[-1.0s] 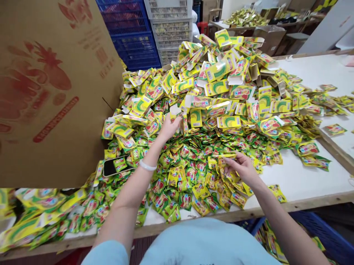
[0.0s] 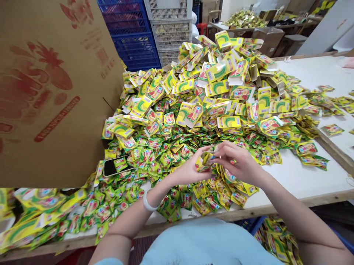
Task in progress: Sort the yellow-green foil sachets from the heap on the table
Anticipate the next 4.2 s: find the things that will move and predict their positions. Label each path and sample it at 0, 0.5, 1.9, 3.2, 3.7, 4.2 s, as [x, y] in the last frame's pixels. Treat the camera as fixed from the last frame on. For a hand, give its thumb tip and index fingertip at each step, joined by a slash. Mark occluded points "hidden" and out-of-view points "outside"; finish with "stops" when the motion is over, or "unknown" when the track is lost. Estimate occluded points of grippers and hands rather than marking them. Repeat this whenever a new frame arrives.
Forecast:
small yellow-green carton: [202, 163] [290, 123] hidden hidden hidden hidden
small yellow-green carton: hidden [230, 166] hidden [229, 164] [205, 154] [210, 162]
stack of yellow-green sachets: hidden hidden [203, 166] [249, 153] [240, 155] [220, 153]
left hand: [215, 176]/[213, 148] [214, 160]/[217, 151] [199, 152]/[200, 155] [233, 171]/[223, 146] [205, 148]/[205, 145] [221, 167]/[222, 157]
right hand: [215, 161]/[209, 161] [294, 130]/[299, 127] [215, 171]/[208, 167] [250, 155]/[252, 154] [242, 156]/[241, 152] [224, 156]/[218, 152]

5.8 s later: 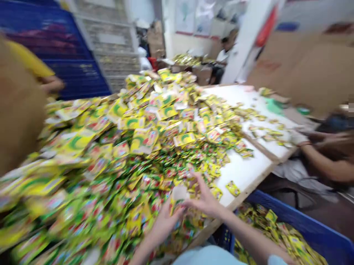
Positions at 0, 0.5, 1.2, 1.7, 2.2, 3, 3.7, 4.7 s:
stack of yellow-green sachets: hidden hidden hidden hidden [208, 167] [191, 197] [204, 182] [183, 183]
small yellow-green carton: [149, 140] [149, 140] [149, 140] [149, 140] [149, 140] [149, 140] [171, 161] [182, 199]
right hand: [182, 206]/[184, 182] [181, 214]/[180, 192] [191, 191]/[198, 172] [191, 175]/[187, 163] [206, 164]/[206, 168] [193, 199]/[189, 195] [203, 185]/[197, 183] [188, 182]/[187, 180]

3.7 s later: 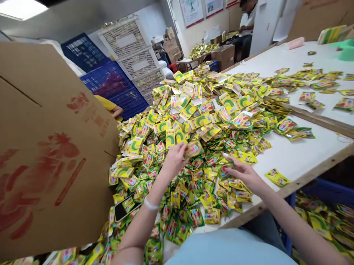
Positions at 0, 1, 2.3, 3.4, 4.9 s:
stack of yellow-green sachets: [228, 167] [202, 166] hidden hidden hidden
small yellow-green carton: [192, 149] [202, 181] [248, 144] [290, 116] [290, 116]
small yellow-green carton: [211, 132] [211, 132] [211, 132] [211, 132] [200, 173]
left hand: [187, 157]/[188, 145] [215, 186]/[211, 188] [206, 177]/[204, 167] [205, 165]/[203, 160] [220, 184]/[218, 171]
right hand: [226, 169]/[221, 168] [207, 166]/[205, 164] [255, 149]/[256, 148] [212, 159]/[217, 161] [213, 168]/[211, 170]

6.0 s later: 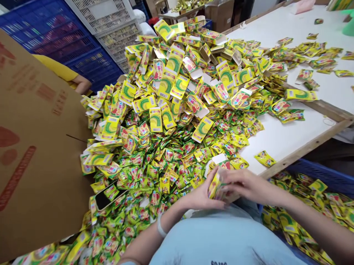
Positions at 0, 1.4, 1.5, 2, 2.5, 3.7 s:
small yellow-green carton: [216, 185] [281, 94] stops
small yellow-green carton: [222, 163] [222, 163] [222, 163] [226, 175] [210, 186] [215, 186]
stack of yellow-green sachets: hidden [205, 149] [211, 148] [242, 165] [231, 155] hidden
left hand: [226, 206]/[224, 171] [202, 154]/[199, 154] [208, 151]/[206, 152] [226, 177]/[216, 168] [221, 183]/[215, 163] [230, 206]/[217, 162]
right hand: [229, 182]/[230, 188] [208, 154]/[209, 145] [211, 156]/[211, 143] [240, 169]/[237, 170] [229, 162]/[230, 158] [223, 195]/[224, 200]

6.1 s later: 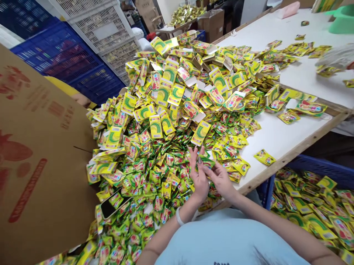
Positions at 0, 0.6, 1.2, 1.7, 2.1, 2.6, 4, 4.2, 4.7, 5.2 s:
small yellow-green carton: [200, 133] [206, 138] [202, 177] [203, 173] [203, 173] [205, 177] hidden hidden hidden hidden
stack of yellow-green sachets: [202, 161] [229, 152] [227, 165] [210, 161] [210, 165] [209, 171] hidden hidden hidden hidden
stack of yellow-green sachets: hidden hidden hidden hidden hidden hidden hidden [225, 144] [205, 156] [208, 158]
left hand: [199, 160]/[202, 149] [203, 150]/[203, 136] [213, 185]/[213, 172] [217, 180]/[212, 179] [214, 180]/[211, 171] [215, 187]/[213, 164] [204, 159]/[202, 148] [202, 153]/[200, 149] [196, 154]/[198, 154] [199, 154]/[202, 156]
right hand: [204, 166]/[203, 160] [225, 158]/[223, 154] [228, 168]/[223, 166] [213, 165]/[208, 163] [215, 169]/[205, 166] [213, 174]/[208, 174] [220, 150]/[220, 151] [226, 145]/[224, 146] [212, 155]/[212, 157] [207, 162]/[205, 154]

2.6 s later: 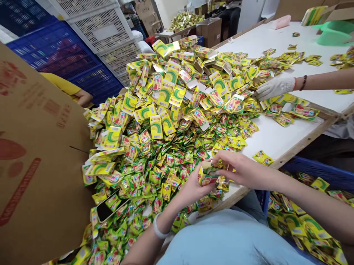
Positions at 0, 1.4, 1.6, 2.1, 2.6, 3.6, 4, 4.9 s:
stack of yellow-green sachets: hidden hidden [225, 144] [206, 156] [210, 158] [197, 155] [201, 158] hidden
small yellow-green carton: [157, 127] [157, 127] [157, 127] [157, 127] [157, 127] [195, 168] [199, 167] hidden
left hand: [217, 186]/[215, 163] [204, 160]/[202, 149] [202, 153]/[201, 149] [198, 153]/[200, 154] [201, 154]/[204, 156] [214, 176]/[205, 171] [213, 177]/[210, 167] [207, 158]/[208, 155]
right hand: [216, 173]/[211, 173] [220, 150]/[220, 151] [227, 145]/[224, 147] [213, 155]/[213, 157] [209, 161]/[206, 154] [203, 156]/[198, 157] [208, 162]/[203, 163] [228, 153]/[229, 149]

